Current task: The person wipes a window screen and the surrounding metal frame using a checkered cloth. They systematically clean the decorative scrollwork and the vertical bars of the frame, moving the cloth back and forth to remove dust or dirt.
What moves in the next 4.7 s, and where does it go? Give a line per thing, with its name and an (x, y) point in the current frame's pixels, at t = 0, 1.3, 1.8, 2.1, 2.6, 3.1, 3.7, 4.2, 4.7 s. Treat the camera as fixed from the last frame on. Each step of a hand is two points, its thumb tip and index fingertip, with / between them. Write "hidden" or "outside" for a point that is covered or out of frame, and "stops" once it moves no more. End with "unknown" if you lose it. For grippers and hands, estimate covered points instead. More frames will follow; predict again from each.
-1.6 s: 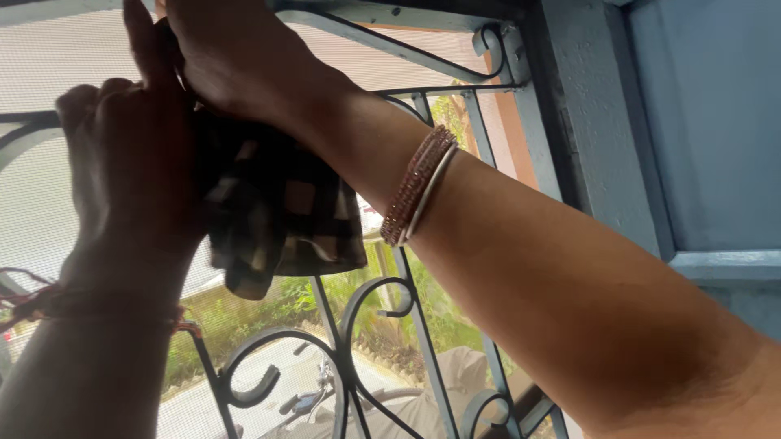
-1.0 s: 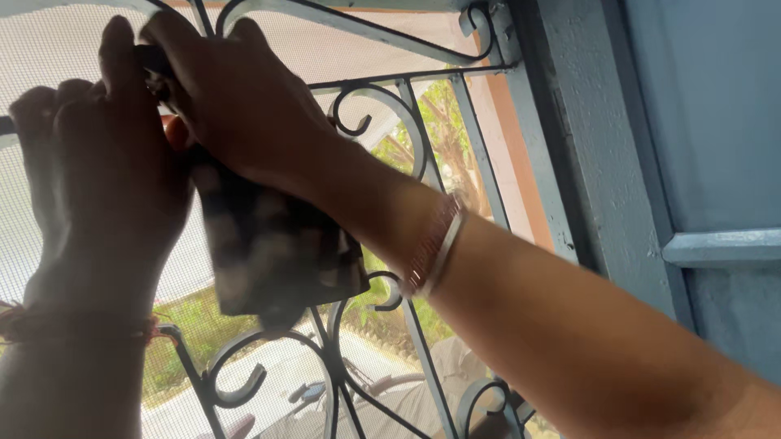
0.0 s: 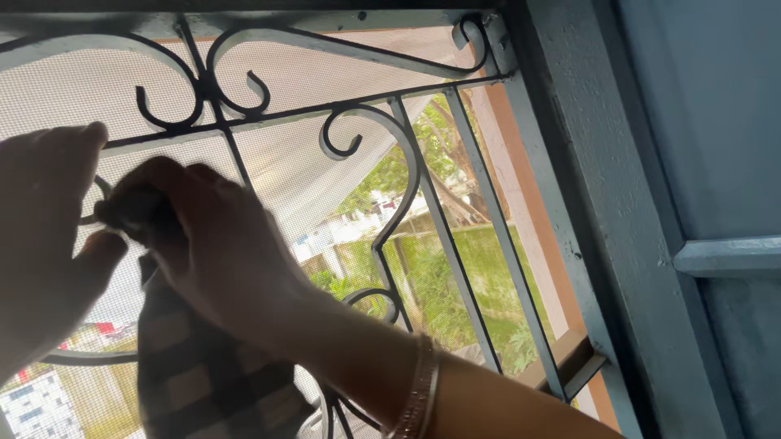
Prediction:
dark checkered cloth: (201, 348) (307, 342) (304, 336) (297, 337) (298, 351) (296, 312) (312, 346) outside (319, 414)
left hand: (130, 227)/(90, 134) (192, 133)/(180, 118) (203, 101)/(149, 51) (203, 103)/(118, 47) (208, 95)/(79, 26) (189, 120)/(160, 87) (201, 196)/(193, 151) (265, 243)/(232, 190) (267, 298)/(217, 258)
right hand: (122, 213)/(116, 190) (237, 193)/(234, 161) (231, 176)/(227, 144) (234, 202)/(230, 166) (225, 186)/(226, 152) (213, 124)/(210, 83) (248, 165)/(254, 108) (258, 283)/(263, 246) (245, 254)/(257, 210)

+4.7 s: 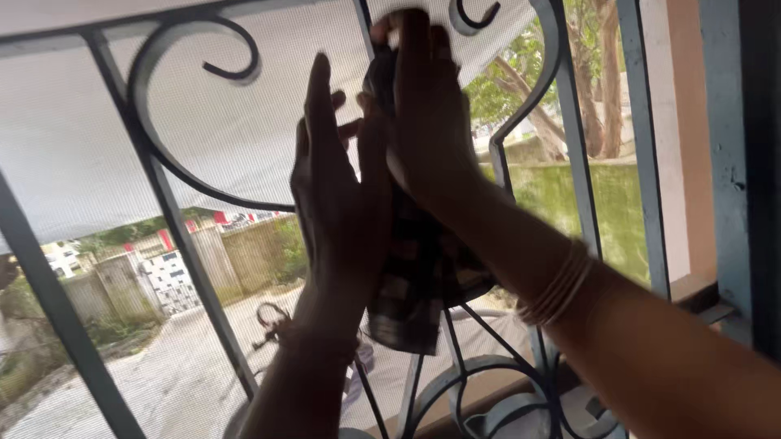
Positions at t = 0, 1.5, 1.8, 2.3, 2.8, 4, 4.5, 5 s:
dark checkered cloth: (412, 256) (442, 378) (453, 326) (442, 389) (372, 359) (406, 391) (403, 343) (421, 336)
left hand: (385, 124)/(347, 68) (336, 281)/(288, 245) (355, 285)/(299, 255) (348, 298)/(341, 268) (353, 342)/(355, 301) (335, 335)/(344, 293) (345, 322)/(312, 267) (370, 294)/(359, 243)
right hand: (364, 89)/(384, 34) (356, 275)/(355, 233) (318, 260)/(329, 224) (380, 326)/(390, 291) (347, 366)/(368, 335) (339, 282)/(341, 249) (359, 269)/(342, 214) (425, 304)/(413, 267)

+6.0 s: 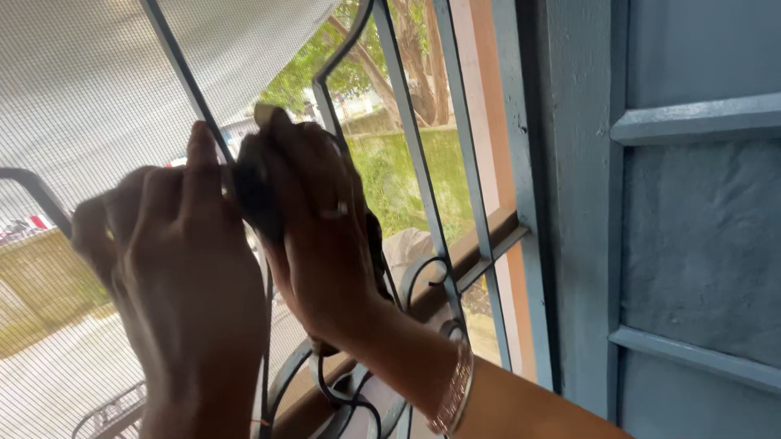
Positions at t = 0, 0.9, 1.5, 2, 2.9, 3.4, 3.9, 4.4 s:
dark checkered cloth: (262, 201) (302, 220) (243, 179) (282, 173) (307, 190) (325, 42) (317, 24) (359, 104)
left hand: (219, 185)/(201, 138) (223, 184)/(184, 141) (236, 188)/(193, 144) (242, 185)/(192, 142) (282, 191)/(257, 134) (331, 142)/(298, 83) (332, 133)/(316, 106) (372, 157)/(296, 85)
right hand: (249, 208)/(262, 144) (294, 228)/(298, 183) (252, 177)/(228, 136) (271, 153)/(269, 103) (312, 192)/(307, 139) (310, 67)/(344, 9) (314, 36)/outside (353, 69)/(319, 26)

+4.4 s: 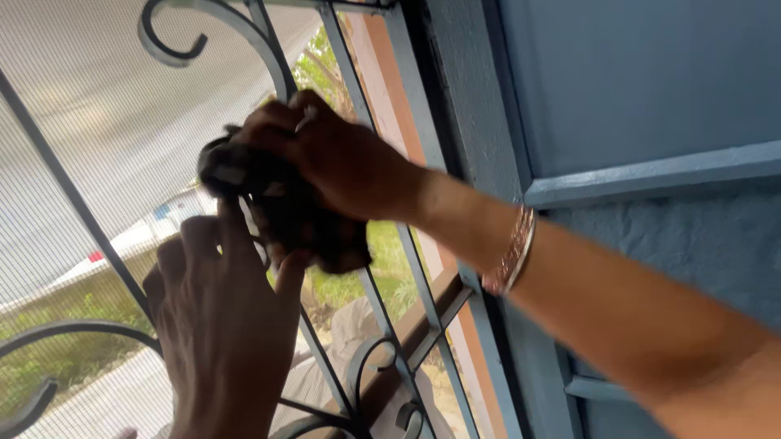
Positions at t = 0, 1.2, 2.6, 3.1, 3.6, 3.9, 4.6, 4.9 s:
dark checkered cloth: (287, 207) (247, 208) (267, 23) outside (167, 34) outside outside outside
left hand: (305, 259)/(217, 196) (259, 277)/(185, 190) (79, 2)/outside outside outside outside outside outside
right hand: (278, 174)/(237, 141) (261, 207)/(232, 182) (134, 49)/outside (141, 39)/outside outside outside outside outside

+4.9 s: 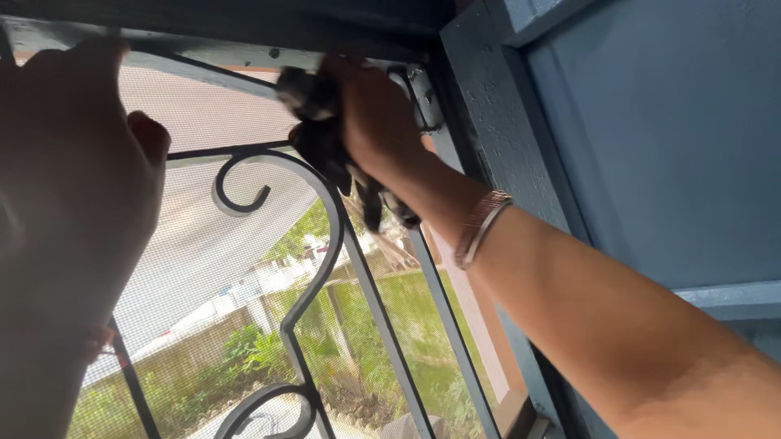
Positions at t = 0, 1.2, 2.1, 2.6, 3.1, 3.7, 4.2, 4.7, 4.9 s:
dark checkered cloth: (332, 140) (347, 144) (275, 78) (370, 149) (334, 134) (244, 48) (196, 52) (304, 102) (329, 94)
left hand: (124, 132)/(110, 74) (232, 114)/(198, 20) (187, 99)/(185, 35) (208, 110)/(185, 16) (195, 114)/(167, 13) (196, 122)/(149, 13) (208, 126)/(166, 28) (213, 114)/(164, 19) (213, 113)/(167, 18)
right hand: (316, 104)/(313, 72) (336, 103)/(336, 86) (273, 70)/(285, 52) (343, 110)/(357, 82) (327, 91)/(321, 81) (246, 62)/outside (236, 55)/outside (326, 96)/(300, 74) (338, 85)/(326, 74)

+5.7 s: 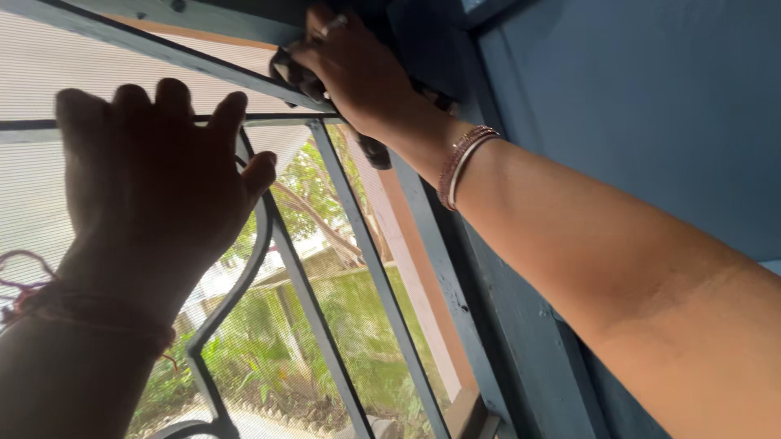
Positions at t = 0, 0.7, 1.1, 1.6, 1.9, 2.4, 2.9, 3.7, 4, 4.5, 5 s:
dark checkered cloth: (317, 88) (310, 90) (335, 105) (358, 155) (363, 172) (330, 138) (315, 145) (332, 233) (396, 277) (403, 334) (392, 282)
left hand: (258, 159)/(217, 105) (248, 157)/(232, 122) (246, 158)/(254, 116) (248, 158)/(253, 115) (244, 155)/(252, 110) (259, 193)/(271, 148) (222, 148)/(204, 111) (340, 309)/(306, 262) (349, 307)/(326, 245) (392, 418)/(400, 361) (362, 412)/(382, 344)
right hand: (322, 73)/(300, 58) (328, 87)/(306, 68) (345, 90)/(334, 62) (366, 159)/(366, 105) (373, 165)/(369, 124) (322, 152)/(329, 113) (317, 156)/(326, 133) (338, 225)/(357, 201) (340, 207)/(363, 179) (389, 332)/(411, 303) (378, 282)/(396, 259)

